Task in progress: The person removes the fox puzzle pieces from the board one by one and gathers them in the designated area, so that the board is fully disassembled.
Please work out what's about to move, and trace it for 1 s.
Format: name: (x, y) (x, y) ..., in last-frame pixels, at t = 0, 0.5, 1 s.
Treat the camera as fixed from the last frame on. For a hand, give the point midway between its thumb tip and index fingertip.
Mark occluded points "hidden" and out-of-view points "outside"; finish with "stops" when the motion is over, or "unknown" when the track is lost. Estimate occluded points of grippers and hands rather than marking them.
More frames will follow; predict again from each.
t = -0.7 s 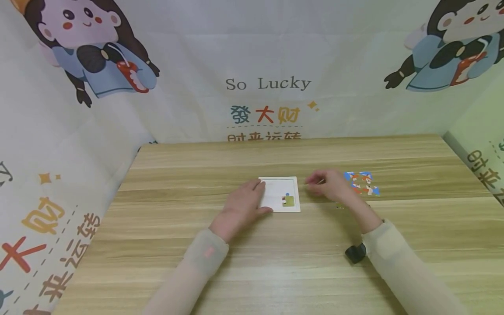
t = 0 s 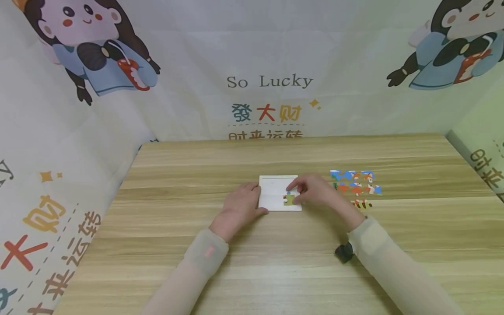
olive green jigsaw puzzle piece: (289, 199) (299, 195) (348, 192)
right hand: (282, 194) (291, 185) (337, 180)

